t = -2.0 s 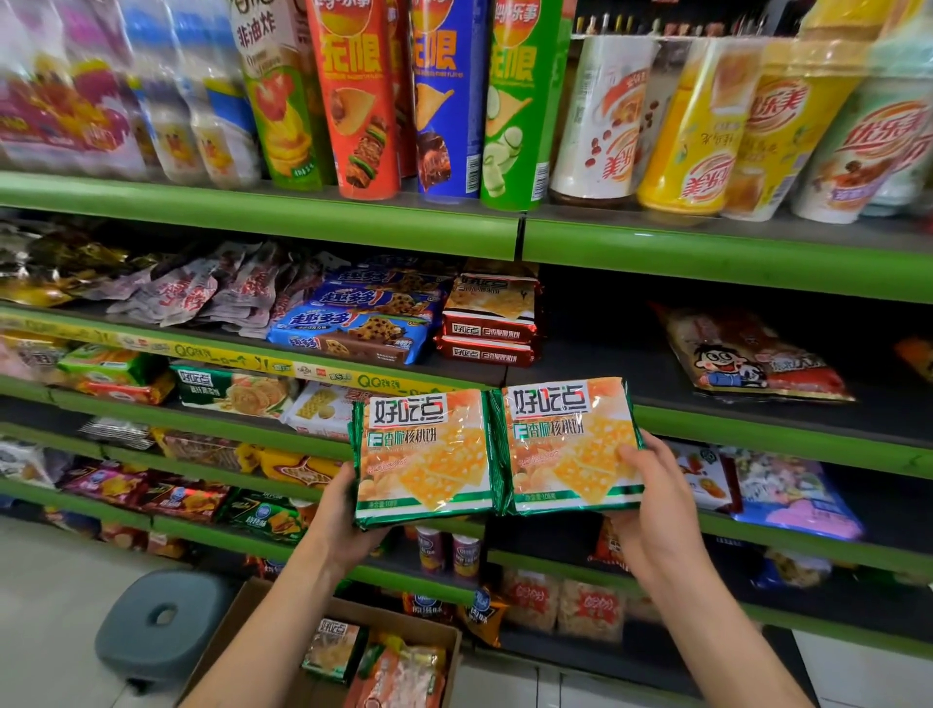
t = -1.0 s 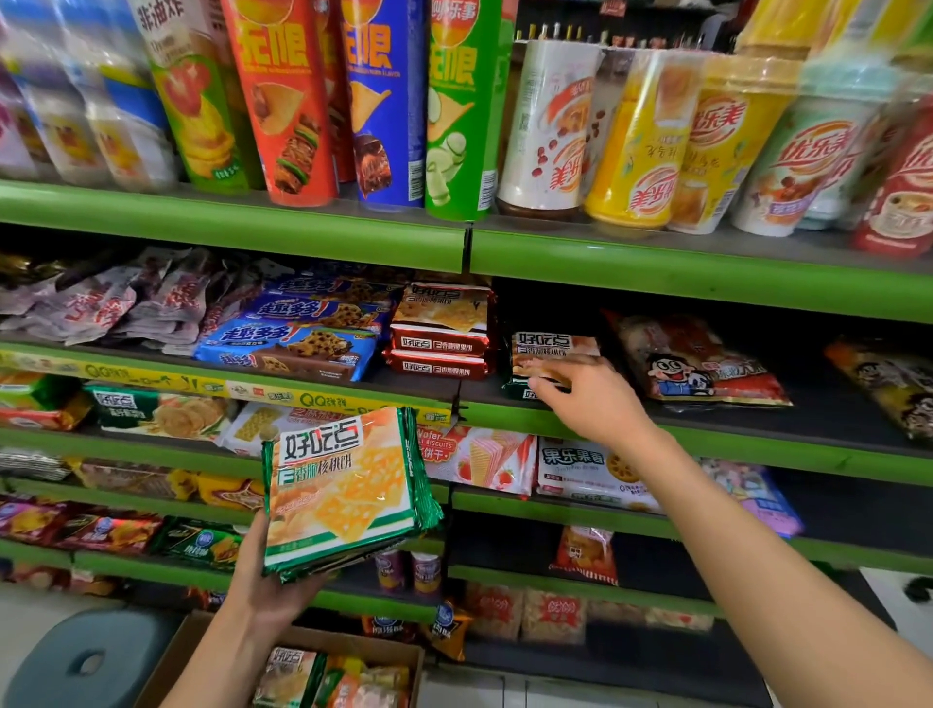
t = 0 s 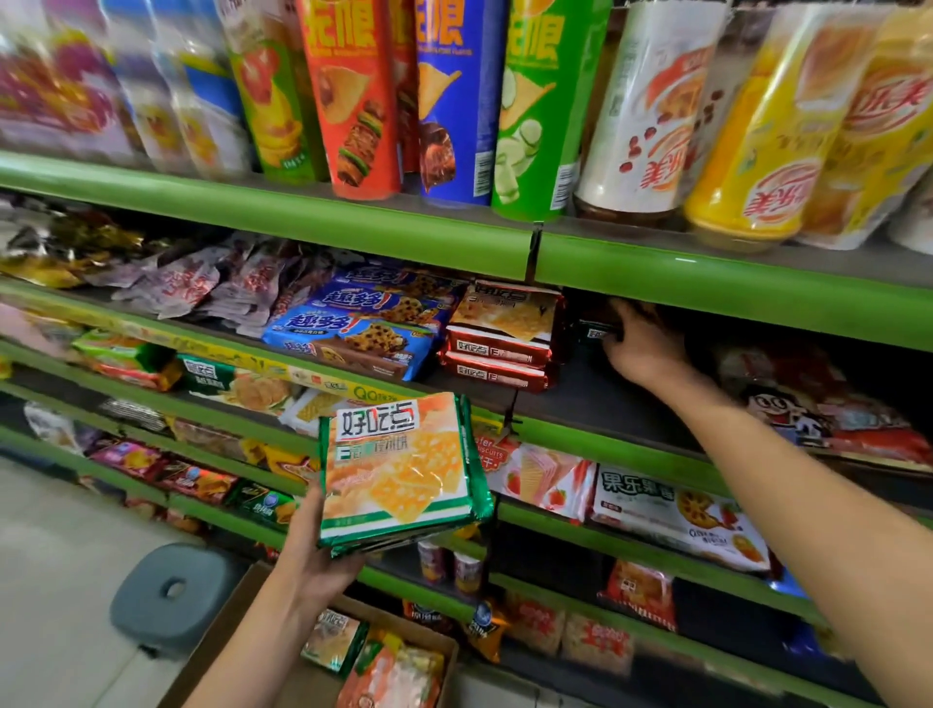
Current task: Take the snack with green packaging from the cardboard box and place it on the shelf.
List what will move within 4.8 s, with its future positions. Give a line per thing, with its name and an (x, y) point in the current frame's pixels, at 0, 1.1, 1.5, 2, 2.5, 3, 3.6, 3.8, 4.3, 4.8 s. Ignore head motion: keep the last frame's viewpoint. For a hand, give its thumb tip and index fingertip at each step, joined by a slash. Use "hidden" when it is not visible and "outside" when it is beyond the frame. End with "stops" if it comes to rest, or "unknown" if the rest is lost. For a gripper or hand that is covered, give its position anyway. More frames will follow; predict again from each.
green walnut biscuit pack: (598, 321) (616, 340) stops
green walnut biscuit pack: (398, 467) (492, 477) (650, 379) (624, 315) (598, 308) (625, 313) stops
green walnut biscuit pack: hidden hidden (454, 477) (427, 471) (432, 474) (465, 499) (564, 538) (538, 550) (539, 555) (540, 557)
green walnut biscuit pack: hidden hidden hidden hidden hidden (373, 490) (370, 530) (388, 537) stops
left hand: (341, 470)/(378, 468) (424, 478)/(435, 464) (410, 475)/(432, 461) (379, 472)/(406, 458) (386, 472)/(413, 462) (415, 492)/(408, 460) (300, 486)/(351, 485) (310, 494)/(368, 495) (317, 487)/(374, 491) (317, 486)/(375, 488)
right hand: (608, 336)/(612, 304) (551, 498)/(568, 494) (711, 407)/(706, 403) (619, 332)/(651, 303) (609, 322)/(619, 292) (504, 531)/(490, 515) (603, 546)/(598, 514) (580, 546)/(558, 528) (587, 549)/(558, 531) (588, 553)/(556, 539)

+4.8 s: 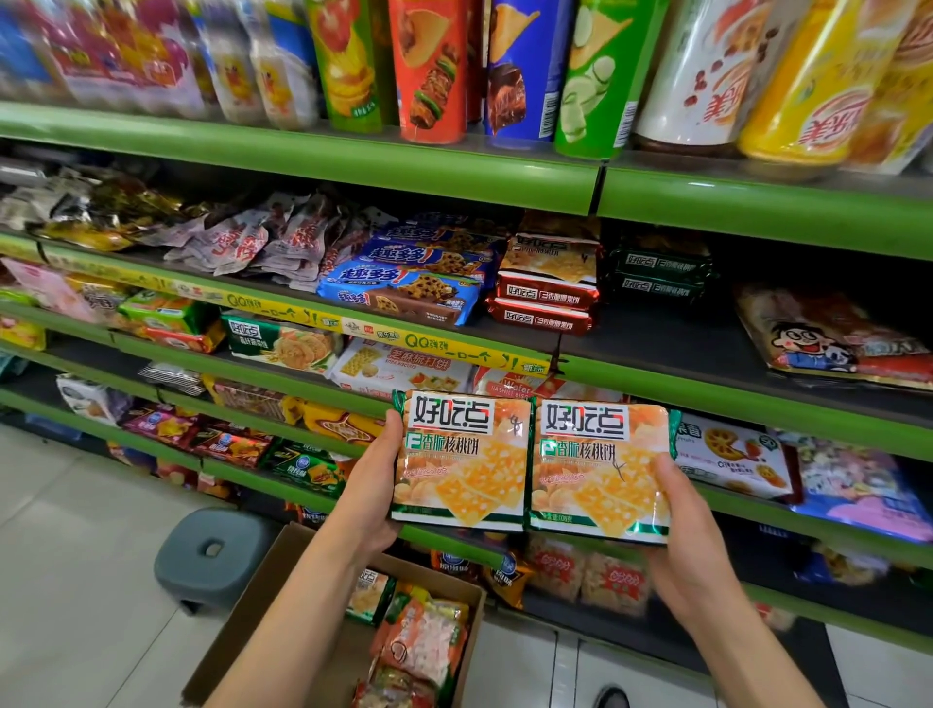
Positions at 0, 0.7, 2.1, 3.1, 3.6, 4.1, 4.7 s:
green walnut biscuit pack: (602, 469) (598, 469) (661, 430) (702, 255) (654, 238) hidden hidden
green walnut biscuit pack: (462, 460) (458, 458) (494, 402) (686, 281) (655, 245) (651, 241) (663, 239)
left hand: (397, 412)/(441, 419) (394, 409)/(440, 416) (458, 404)/(466, 385) (676, 253)/(666, 252) (639, 224)/(610, 218) (627, 227)/(614, 222) (646, 241)/(619, 222)
right hand: (648, 460)/(614, 453) (648, 463)/(612, 455) (687, 454)/(685, 429) (696, 290)/(725, 262) (684, 243)/(707, 222) (686, 233)/(705, 213) (692, 250)/(726, 235)

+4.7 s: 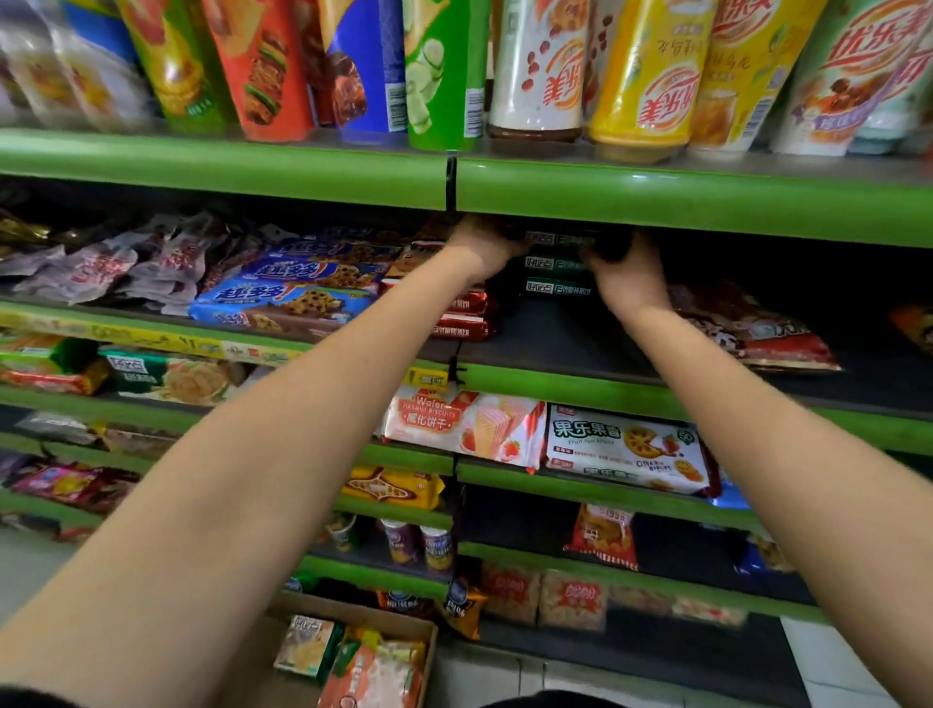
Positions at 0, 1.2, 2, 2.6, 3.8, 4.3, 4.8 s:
pair of green walnut biscuit packs: (309, 645) (309, 645) (304, 642) (264, 671) (309, 474) (504, 443) (576, 405)
green walnut biscuit pack: hidden hidden hidden (271, 703) (214, 501) (350, 456) (376, 409)
left hand: (531, 240)/(507, 223) outside (297, 630)/(284, 632) (251, 685)/(258, 693) (230, 473)/(253, 471) (352, 458)/(358, 439) (319, 391)/(359, 386)
right hand: (582, 248)/(616, 231) (318, 654)/(316, 652) (307, 639)/(313, 643) (268, 677)/(283, 672) (308, 503)/(338, 467) (545, 490)/(530, 434) (622, 424)/(607, 398)

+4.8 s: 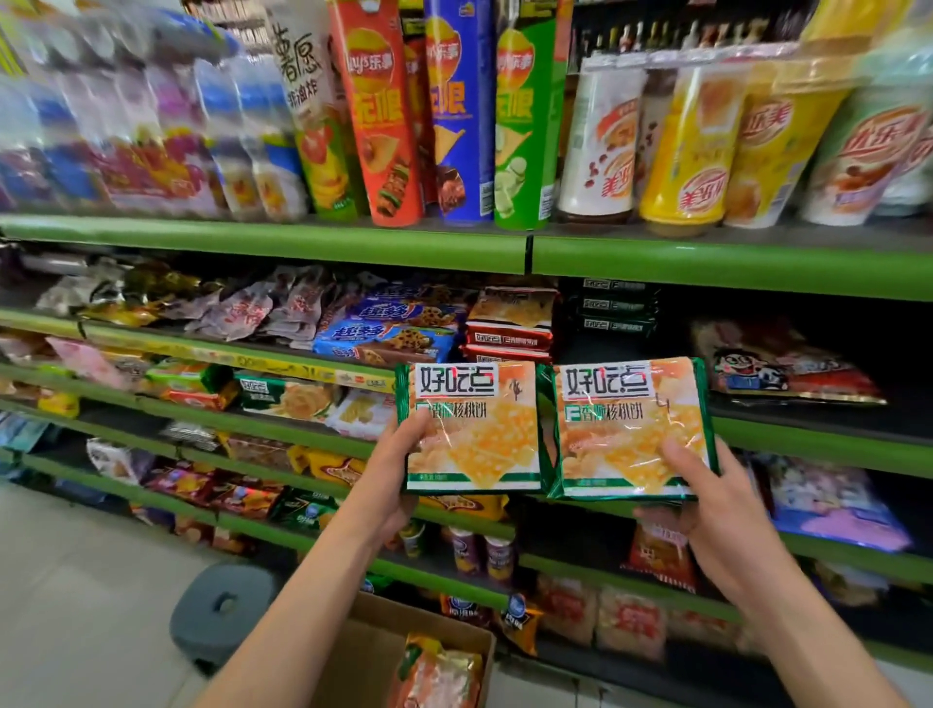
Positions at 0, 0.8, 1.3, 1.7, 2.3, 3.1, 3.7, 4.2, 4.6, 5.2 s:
pair of green walnut biscuit packs: (630, 428) (576, 402) (597, 395) (605, 402) (602, 417) (584, 412) (579, 394) (502, 410) (518, 409) (620, 333)
green walnut biscuit pack: (472, 426) (461, 399) (480, 392) (490, 396) (483, 405) (470, 404) (469, 410) (452, 409) (461, 406) (469, 392)
left hand: (435, 412)/(457, 408) (415, 369)/(450, 379) (436, 360)/(467, 368) (449, 364)/(478, 371) (446, 372)/(477, 381) (431, 373)/(461, 382) (427, 384)/(457, 390) (459, 390)/(454, 400) (478, 386)/(471, 394) (453, 373)/(455, 371)
right hand: (668, 443)/(656, 422) (623, 412)/(619, 405) (644, 402)/(639, 401) (653, 411)/(651, 410) (653, 430)/(645, 426) (640, 423)/(628, 422) (637, 410)/(618, 401) (535, 414)/(542, 415) (550, 424)/(556, 420) (649, 325)/(650, 330)

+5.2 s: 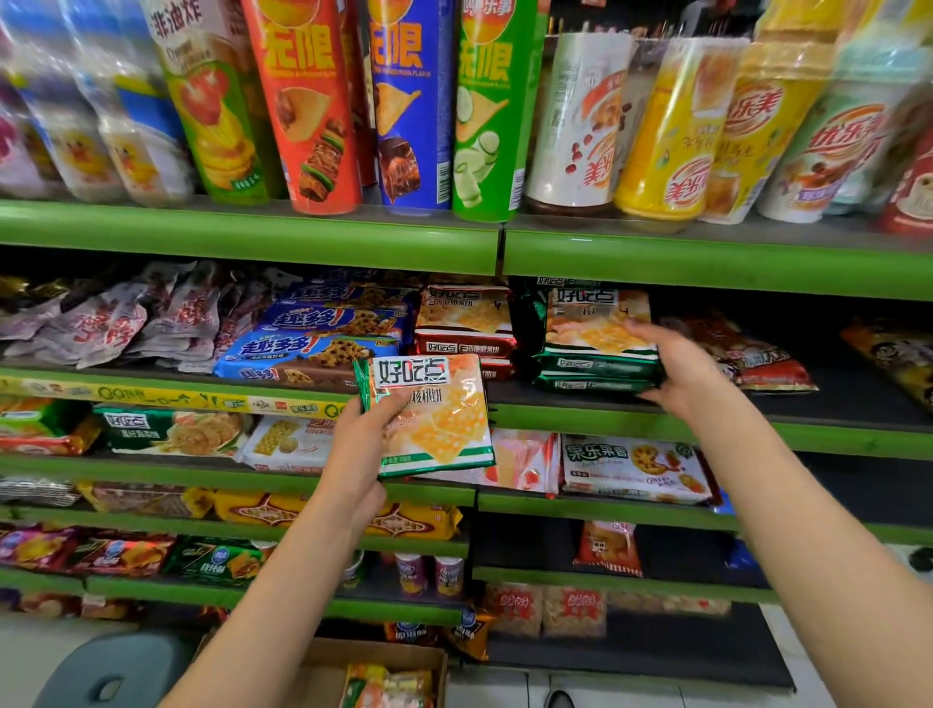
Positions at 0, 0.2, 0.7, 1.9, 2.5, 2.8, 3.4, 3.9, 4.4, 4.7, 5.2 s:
pair of green walnut biscuit packs: (598, 339) (581, 337) (570, 338) (579, 350) stops
green walnut biscuit pack: (429, 415) (431, 416) (441, 404) (487, 437) (492, 427) (489, 422) (504, 419) (564, 318) (579, 320) stops
left hand: (409, 394)/(408, 389) (414, 397)/(411, 392) (417, 382)/(415, 372) (402, 399)/(405, 418) (419, 421)/(419, 430) (415, 412)/(417, 420) (429, 407)/(431, 412) (538, 368)/(527, 312) (547, 329)/(542, 293) (549, 351)/(545, 292) (550, 347)/(545, 291)
right hand: (616, 326)/(615, 331) (610, 314)/(626, 327) (599, 329)/(614, 313) (556, 410)/(549, 421) (565, 399)/(548, 407) (564, 397)/(549, 407) (576, 400)/(561, 410) (590, 352)/(614, 309) (607, 339)/(623, 293) (596, 363)/(622, 296) (594, 379)/(632, 318)

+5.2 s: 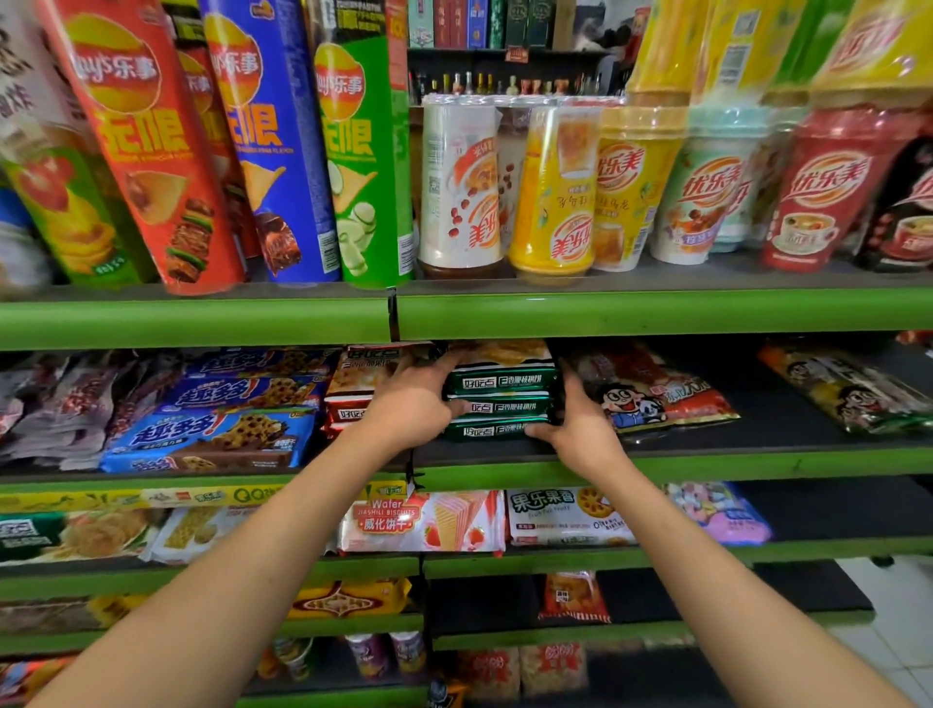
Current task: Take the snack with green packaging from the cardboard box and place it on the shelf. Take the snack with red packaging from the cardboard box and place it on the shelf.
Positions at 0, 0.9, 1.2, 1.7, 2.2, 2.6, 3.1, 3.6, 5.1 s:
left hand: (473, 402)/(464, 344) (396, 627)/(401, 624) outside outside outside outside outside outside outside/(321, 682)
right hand: (525, 428)/(556, 363) (513, 570)/(505, 559) outside outside outside outside outside outside (456, 645)/(431, 665)

